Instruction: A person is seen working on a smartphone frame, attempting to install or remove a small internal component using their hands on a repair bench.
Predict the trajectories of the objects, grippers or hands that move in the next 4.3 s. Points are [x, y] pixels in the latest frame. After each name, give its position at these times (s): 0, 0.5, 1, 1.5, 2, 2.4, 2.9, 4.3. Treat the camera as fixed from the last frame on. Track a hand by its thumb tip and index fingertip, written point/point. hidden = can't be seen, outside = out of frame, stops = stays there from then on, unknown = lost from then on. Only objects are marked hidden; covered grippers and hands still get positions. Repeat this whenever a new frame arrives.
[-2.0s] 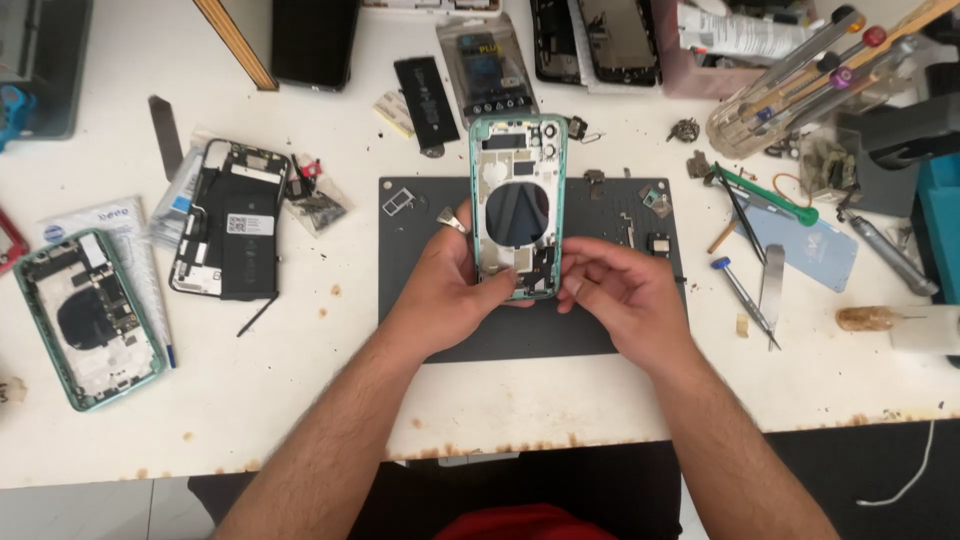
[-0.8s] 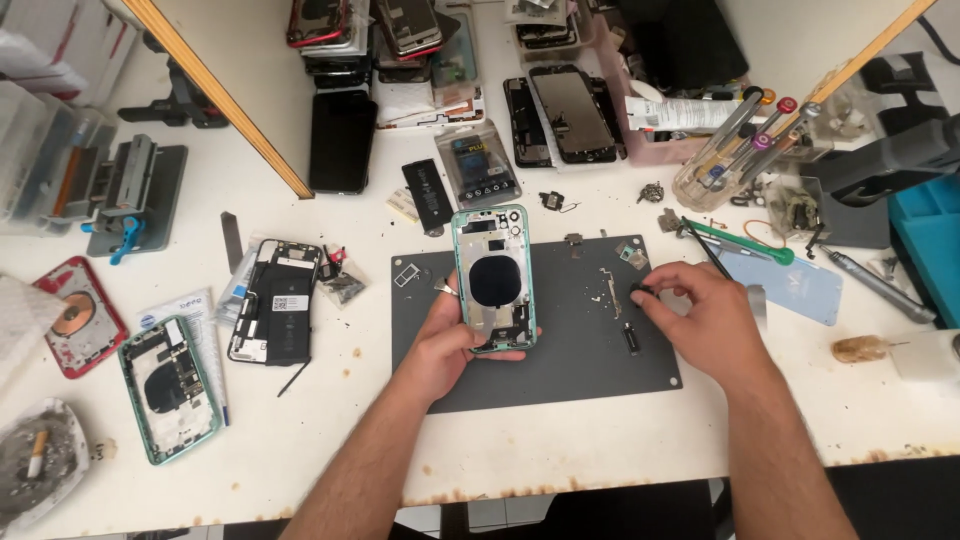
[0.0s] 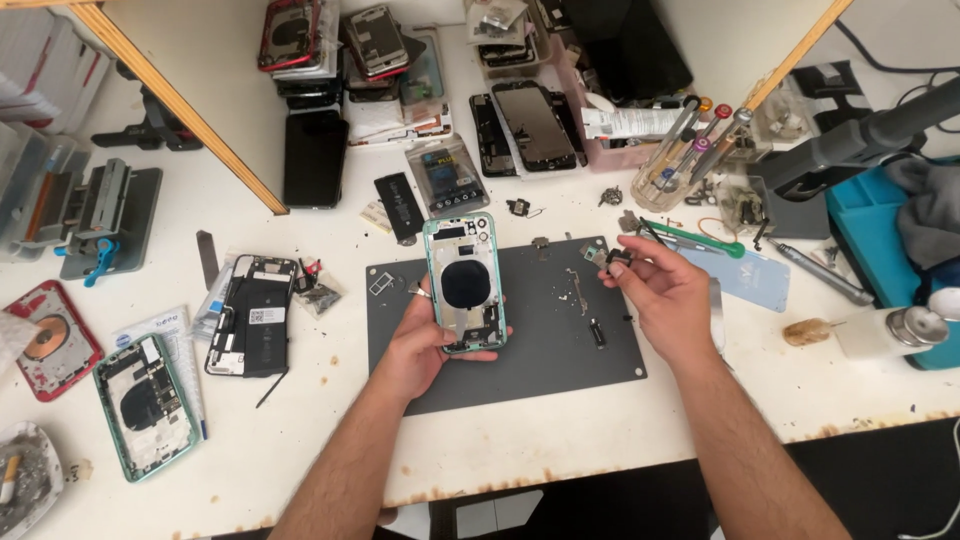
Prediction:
small black speaker module: [618, 258] [612, 264] [598, 272] [562, 276] [551, 290] [565, 286] [548, 274] [501, 307]
left hand: [452, 344]/[464, 267] [451, 343]/[463, 265] [465, 323]/[471, 255] [459, 321]/[466, 253] [462, 323]/[472, 256] [463, 321]/[474, 256] [464, 325]/[474, 258] [475, 329]/[470, 253]
right hand: [614, 271]/[619, 242] [610, 274]/[617, 257] [610, 276]/[595, 266] [562, 292]/[573, 281] [555, 307]/[563, 296] [574, 295]/[566, 270] [548, 288]/[557, 266] [517, 313]/[515, 299]

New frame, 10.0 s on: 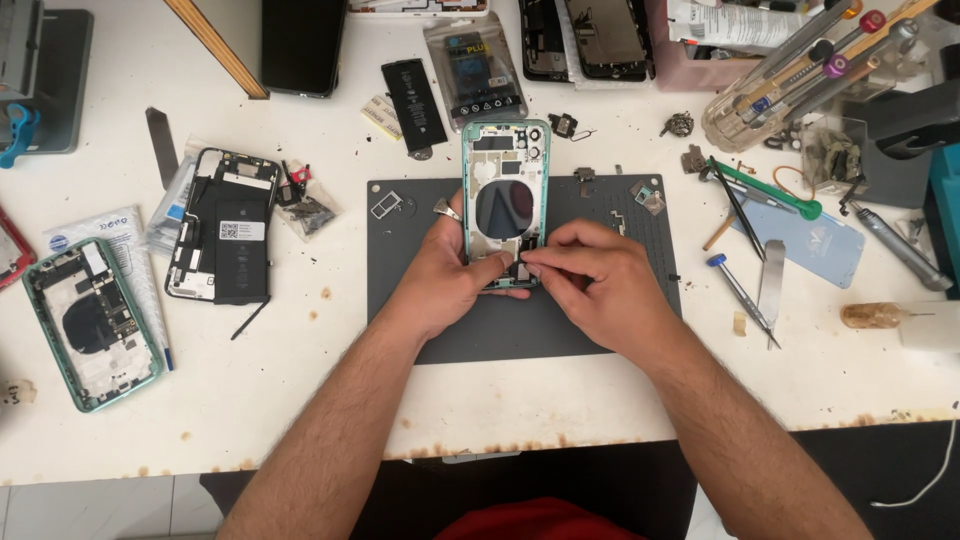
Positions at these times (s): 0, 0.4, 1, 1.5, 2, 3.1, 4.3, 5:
teal phone housing frame: [504, 207] [505, 209] [504, 211] [507, 212] [510, 215] [493, 213] stops
left hand: [510, 259]/[504, 184] [512, 264]/[504, 185] [518, 277]/[508, 193] [518, 282]/[520, 214] [523, 277]/[531, 245] [514, 265]/[519, 218] [513, 274]/[515, 221] [506, 272]/[516, 221]
right hand: [535, 263]/[523, 255] [537, 266]/[523, 258] [534, 272]/[520, 265] [534, 275]/[523, 265] [532, 280]/[525, 266] [531, 293]/[519, 266] [521, 290]/[513, 265] [523, 293]/[517, 264]

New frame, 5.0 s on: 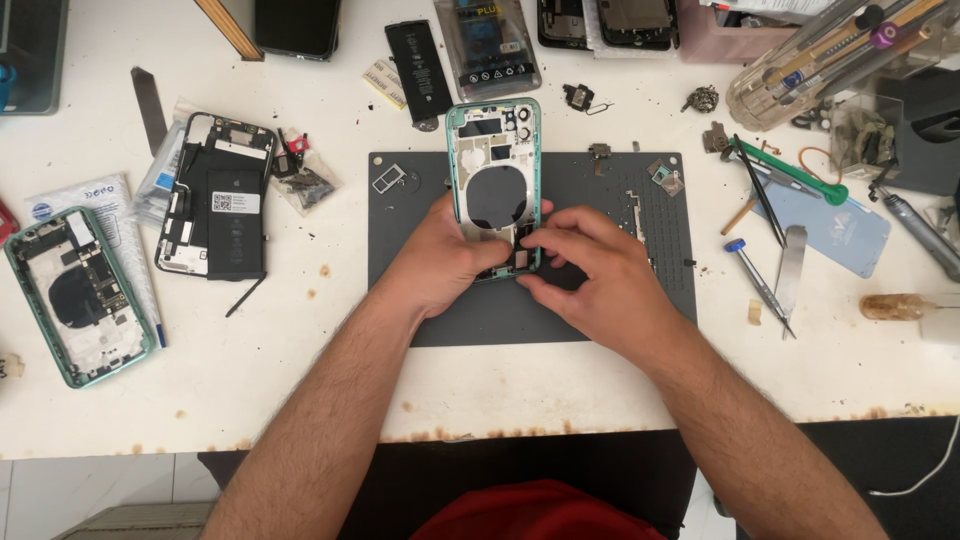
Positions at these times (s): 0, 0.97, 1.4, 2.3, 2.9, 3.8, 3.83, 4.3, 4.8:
small black speaker module: [522, 256] [550, 275] hidden hidden hidden hidden hidden hidden hidden
left hand: [515, 253]/[527, 199] [556, 225]/[523, 186] [543, 175]/[512, 179] [542, 173]/[534, 189] [535, 172]/[528, 194] [534, 183]/[531, 207] stops
right hand: [532, 276]/[527, 245] [565, 287]/[561, 274] [540, 293]/[535, 288] [528, 287]/[521, 283] [522, 296]/[519, 286] [518, 287]/[517, 286] stops

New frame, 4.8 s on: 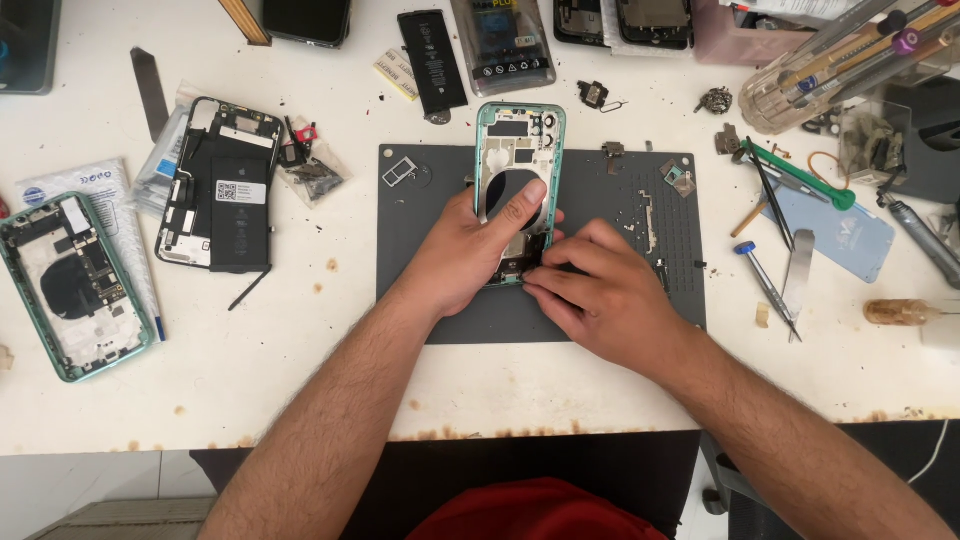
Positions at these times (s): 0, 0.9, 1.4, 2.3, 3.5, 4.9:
teal phone housing frame: [516, 195] [521, 195] [525, 196] [610, 181] [610, 192] [601, 197]
left hand: [564, 183]/[551, 210] [566, 176]/[552, 208] [554, 177]/[548, 208] [556, 283]/[581, 211] [556, 283]/[581, 226] [560, 281]/[585, 238]
right hand: [532, 278]/[532, 280] [539, 280]/[533, 278] [546, 277]/[546, 256] [676, 188]/[645, 199] [671, 200]/[641, 208] [639, 226]/[624, 203]

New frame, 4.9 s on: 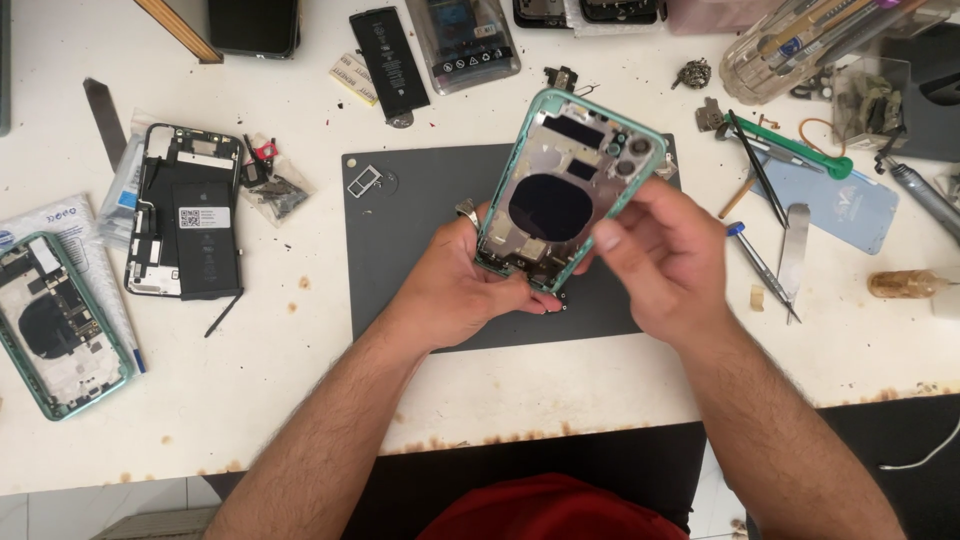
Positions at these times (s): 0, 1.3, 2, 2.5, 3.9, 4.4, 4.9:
teal phone housing frame: [562, 195] [554, 165] [554, 168] [549, 162] [553, 168] [510, 201] [513, 210]
left hand: [529, 285]/[551, 238] [520, 261]/[535, 203] [523, 263]/[537, 203] [527, 258]/[532, 204] [527, 264]/[532, 203] [502, 249]/[537, 195] [478, 305]/[521, 188]
right hand: [602, 224]/[585, 200] [538, 257]/[538, 208] [536, 262]/[532, 213] [539, 264]/[535, 204] [593, 236]/[588, 203] [564, 248]/[555, 212] [544, 275]/[522, 207]

